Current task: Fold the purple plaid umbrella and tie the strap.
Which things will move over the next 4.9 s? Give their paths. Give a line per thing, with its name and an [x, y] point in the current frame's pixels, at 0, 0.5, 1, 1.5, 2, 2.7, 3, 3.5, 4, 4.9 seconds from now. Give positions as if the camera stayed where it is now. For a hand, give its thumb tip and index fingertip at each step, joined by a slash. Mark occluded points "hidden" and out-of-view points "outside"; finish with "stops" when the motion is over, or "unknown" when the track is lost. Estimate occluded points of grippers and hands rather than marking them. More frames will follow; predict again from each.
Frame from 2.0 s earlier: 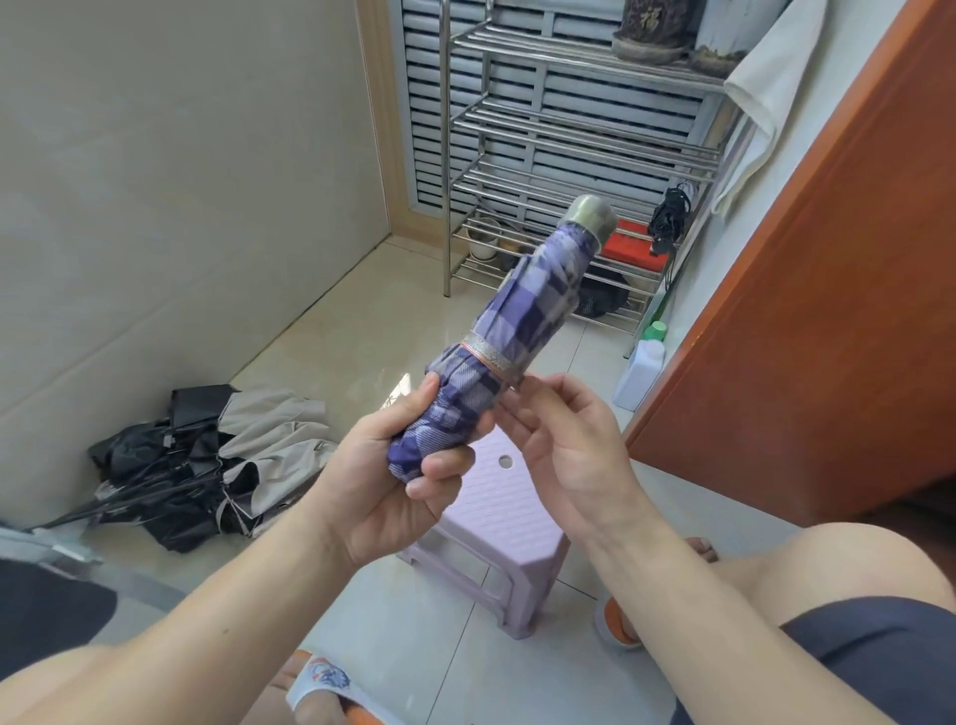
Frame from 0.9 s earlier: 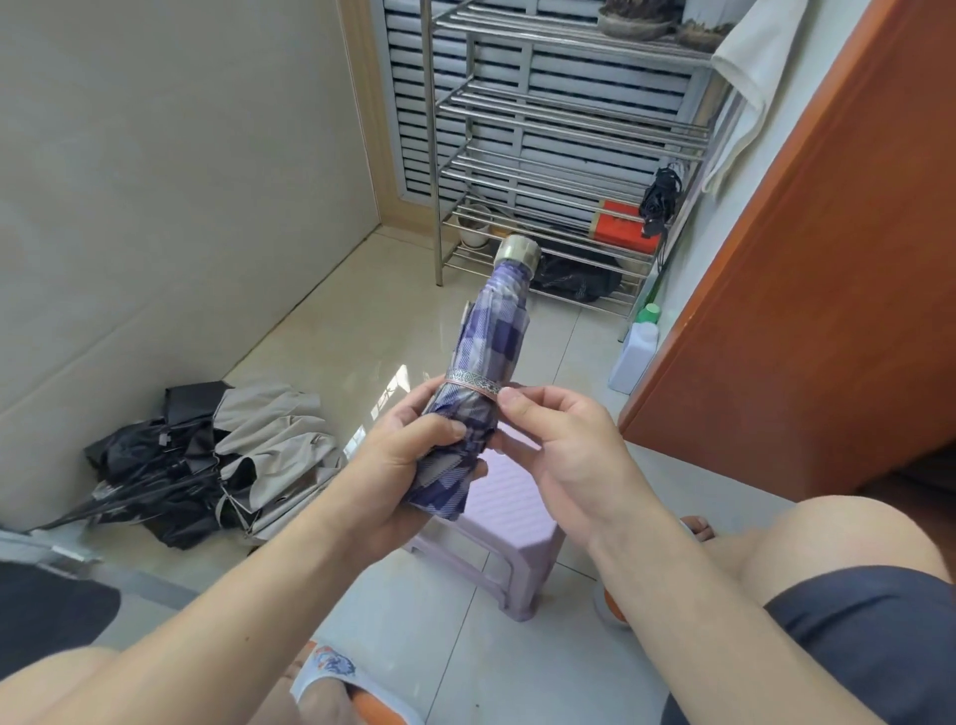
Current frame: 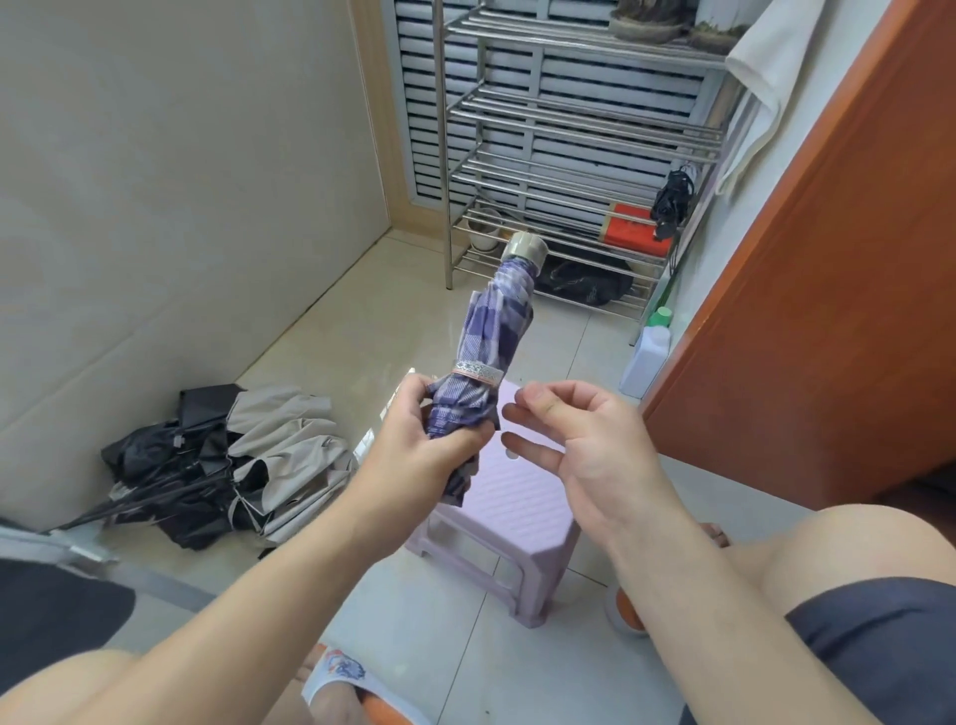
purple plaid folding umbrella: [481, 366] [485, 363] [479, 370] [515, 483] [536, 471] [538, 484] [534, 504] [540, 490] [531, 471] [540, 446]
left hand: [488, 425]/[459, 410] [478, 429]/[452, 409] [488, 428]/[470, 402] [449, 522]/[462, 471] [472, 534]/[485, 393] [446, 417]/[453, 442] [459, 472]/[474, 482] [451, 437]/[455, 468] [452, 444]/[447, 454] [500, 444]/[495, 441]
right hand: [527, 388]/[524, 402] [495, 389]/[494, 403] [484, 369]/[494, 380] [538, 489]/[489, 389] [592, 508]/[595, 500] [566, 529]/[562, 522] [548, 553]/[561, 538] [579, 536]/[585, 529] [563, 485]/[573, 468] [642, 427]/[604, 434]

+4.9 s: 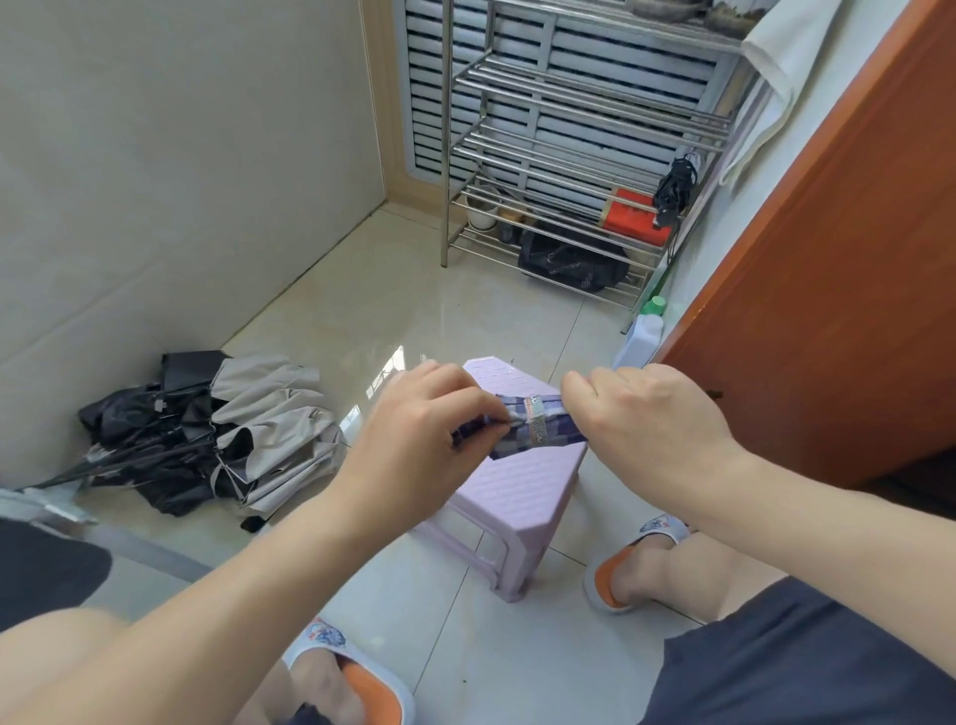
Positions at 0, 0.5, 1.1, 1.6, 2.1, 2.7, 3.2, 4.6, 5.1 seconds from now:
purple plaid folding umbrella: [538, 422] [536, 430] [525, 425] [520, 425] [534, 446] [537, 444] [532, 447] [525, 453] [494, 467]
left hand: [499, 417]/[494, 414] [482, 402]/[475, 419] [476, 372]/[456, 398] [485, 439]/[467, 446] [486, 455]/[473, 449] [489, 455]/[485, 418] [493, 432]/[491, 442] [488, 461]/[481, 433] [498, 483]/[486, 426]
right hand: [639, 408]/[602, 413] [590, 429]/[590, 416] [624, 416]/[595, 418] [579, 409]/[570, 381] [585, 407]/[583, 414] [587, 481]/[568, 402] [579, 481]/[569, 394] [550, 479]/[558, 460] [538, 448]/[520, 434]

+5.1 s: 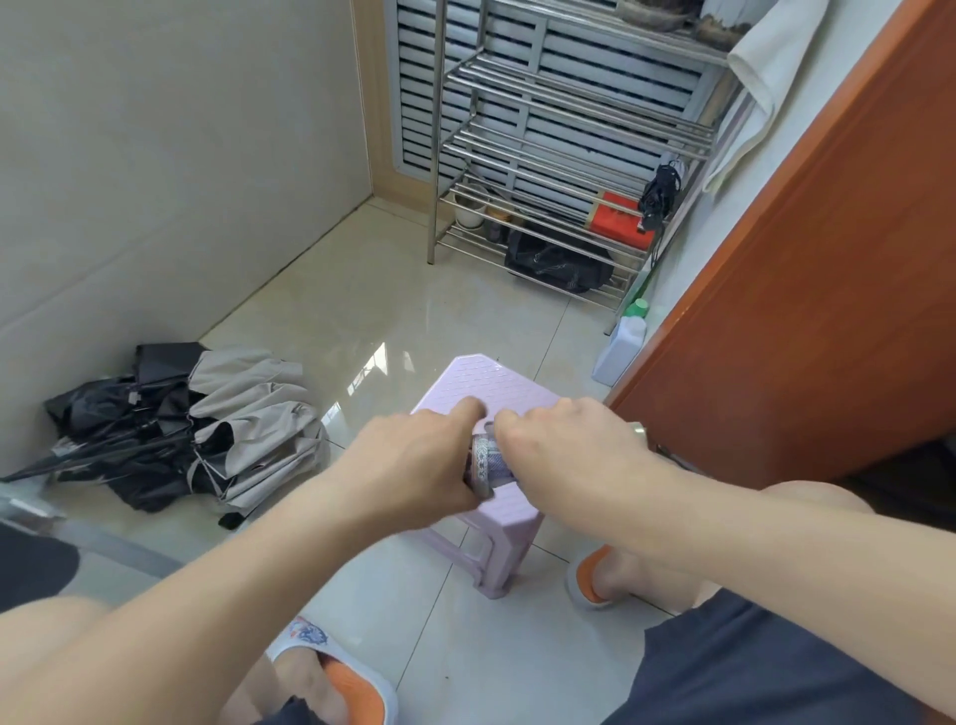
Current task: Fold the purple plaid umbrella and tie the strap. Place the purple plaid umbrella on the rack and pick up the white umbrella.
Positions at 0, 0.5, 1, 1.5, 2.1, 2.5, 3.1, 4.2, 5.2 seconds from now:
purple plaid folding umbrella: [491, 459] [517, 435] [607, 226] [621, 173] [626, 175] [616, 178] stops
white umbrella with black lining: [251, 428] [251, 428] [251, 428] [251, 428] [251, 428] [251, 428] [251, 428] [260, 402] [293, 497]
left hand: [489, 478]/[477, 422] [445, 462]/[447, 451] [417, 290]/[407, 264] [504, 349]/[487, 363] [486, 341]/[475, 357] [494, 328]/[492, 330] [107, 512]/[107, 505] [144, 417]/[164, 413] [230, 469]/[220, 451]
right hand: [529, 443]/[511, 429] [543, 440]/[545, 425] [599, 304]/[618, 334] [616, 200]/[612, 214] [625, 195]/[615, 207] [558, 256]/[562, 259] [265, 424]/[271, 435] [193, 332]/[204, 333] [238, 236]/[273, 253]

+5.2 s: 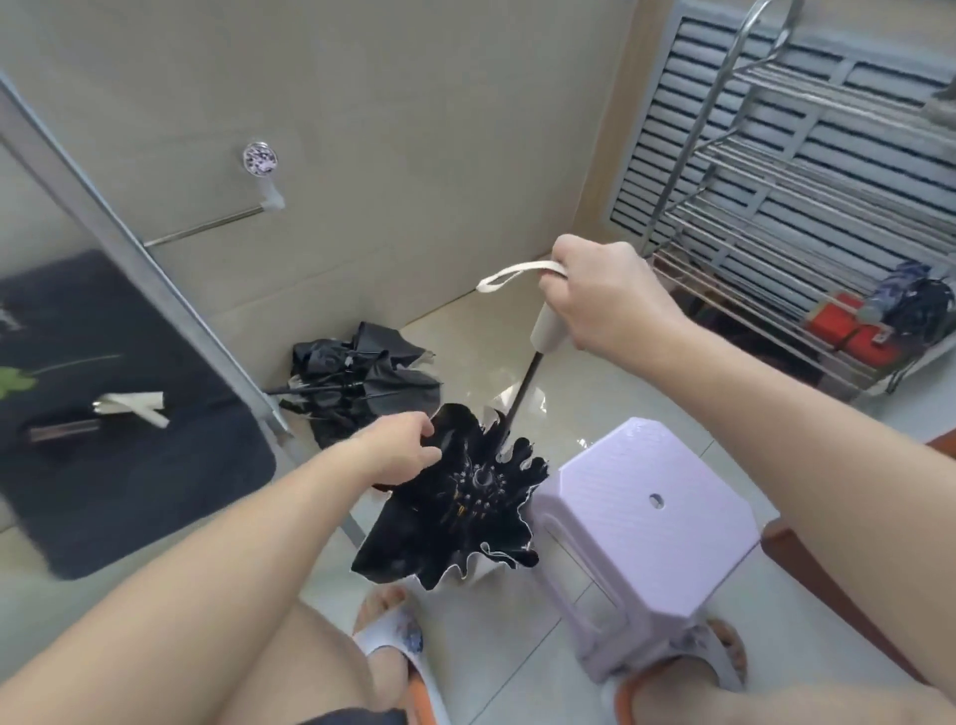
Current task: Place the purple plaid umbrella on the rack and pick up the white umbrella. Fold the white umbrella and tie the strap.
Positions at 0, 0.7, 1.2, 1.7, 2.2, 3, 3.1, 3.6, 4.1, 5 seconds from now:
white umbrella with black lining: [466, 493] [439, 548] [435, 548] [439, 546] [436, 564] [435, 519] [446, 497] [606, 427] [636, 484] [617, 484]
left hand: [435, 450]/[426, 431] [461, 592]/[416, 526] [442, 582]/[416, 520] [438, 568]/[425, 514] [440, 563]/[423, 513] [412, 530]/[422, 484] [384, 506]/[407, 472] [512, 449]/[526, 435] [589, 465]/[590, 458] [576, 437]/[579, 412]
right hand: [549, 267]/[566, 287] [511, 427]/[535, 392] [461, 469]/[483, 444] [443, 488]/[457, 467] [431, 511]/[441, 494] [471, 489]/[481, 478] [522, 463]/[523, 450] [779, 497]/[778, 478] [840, 591]/[831, 566] [740, 443]/[744, 422]

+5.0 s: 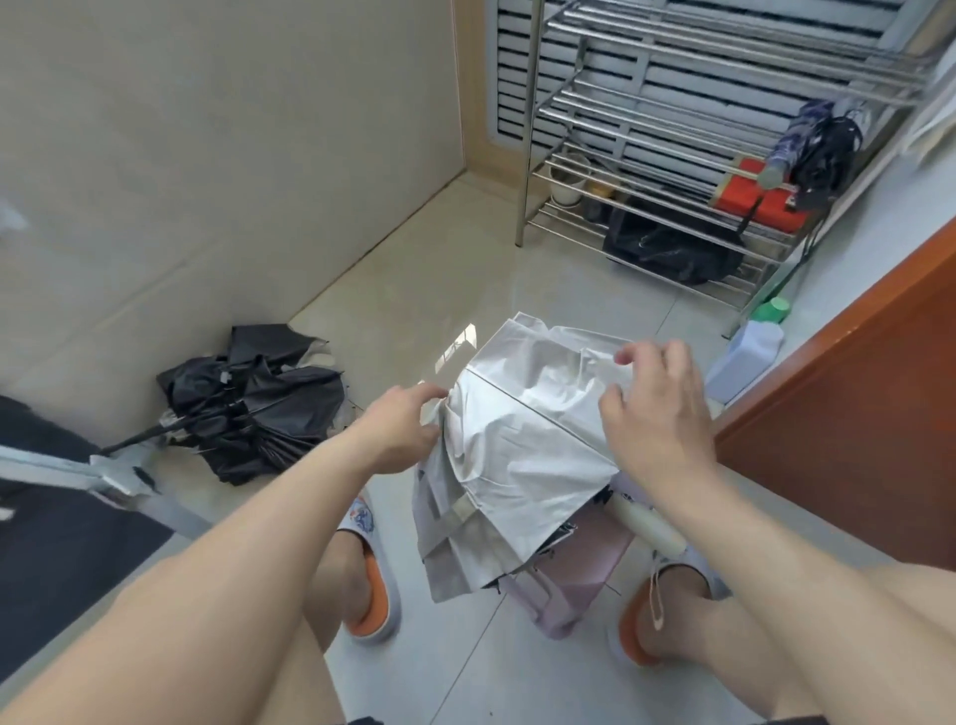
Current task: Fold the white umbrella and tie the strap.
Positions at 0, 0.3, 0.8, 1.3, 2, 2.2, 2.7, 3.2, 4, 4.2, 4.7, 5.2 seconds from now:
white umbrella with black lining: [523, 445] [532, 446] [536, 474] [553, 465] [539, 476] [545, 475] [547, 474] [525, 478] [548, 500] [557, 500] [778, 349] [606, 390]
left hand: [440, 420]/[447, 386] [439, 455]/[448, 456] [463, 446]/[459, 465] [491, 405]/[480, 429] [457, 419]/[479, 401] [470, 422]/[485, 384] [475, 448]/[487, 424] [414, 474]/[405, 488] [341, 448]/[337, 435] [359, 447]/[355, 439] [393, 366]/[408, 345] [527, 371]/[544, 326]
right hand: [615, 386]/[620, 357] [556, 490]/[537, 417] [586, 517]/[609, 554] [664, 391]/[648, 399] [648, 438]/[648, 417] [671, 440]/[652, 417] [671, 434]/[651, 426] [563, 385]/[549, 385] [452, 427]/[460, 415] [472, 422]/[485, 397] [829, 187]/[783, 189] [599, 274]/[596, 242]

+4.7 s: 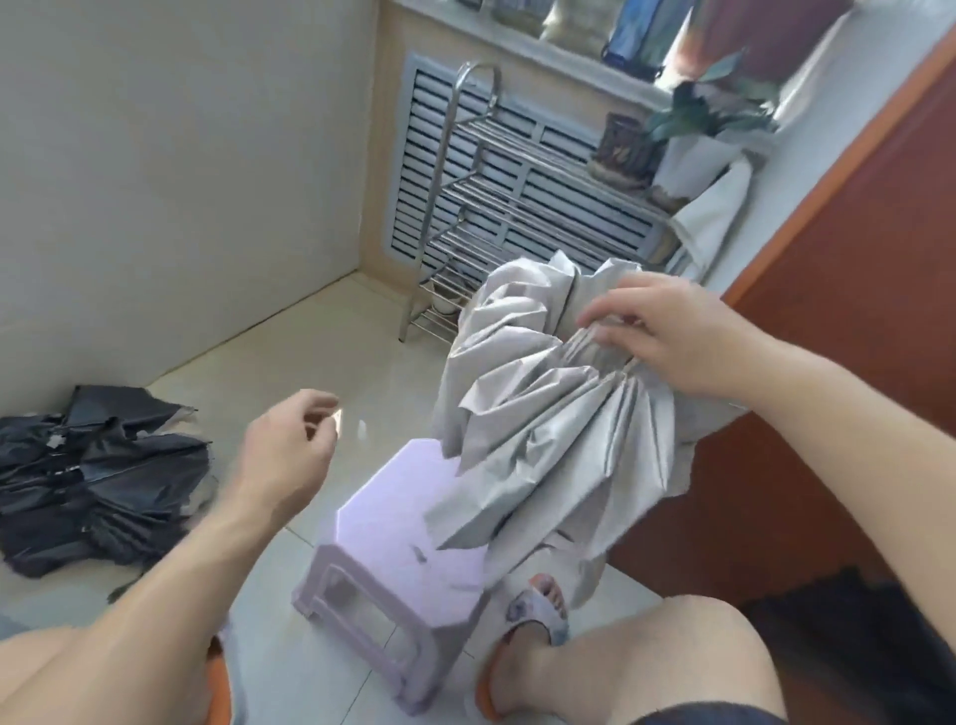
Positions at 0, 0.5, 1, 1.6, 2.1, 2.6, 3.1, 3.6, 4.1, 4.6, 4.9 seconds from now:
white umbrella with black lining: [575, 411] [485, 438] [480, 435] [464, 437] [458, 438] [468, 428] [453, 455] [421, 519] [433, 527] [422, 526] [458, 456]
left hand: [327, 416]/[338, 402] [437, 421]/[450, 393] [435, 446]/[429, 408] [377, 420]/[386, 397] [392, 402]/[408, 383] [373, 465]/[375, 459] [380, 436]/[391, 437] [382, 487]/[398, 487] [382, 499]/[389, 503] [355, 561]/[365, 565] [330, 592]/[338, 602]
right hand: [591, 334]/[575, 332] [484, 364]/[482, 344] [496, 364]/[486, 345] [485, 368]/[474, 345] [434, 435]/[431, 381] [481, 372]/[485, 374] [485, 386]/[495, 394] [484, 508]/[476, 484] [524, 483]/[512, 481] [486, 517]/[477, 501] [491, 382]/[495, 398]

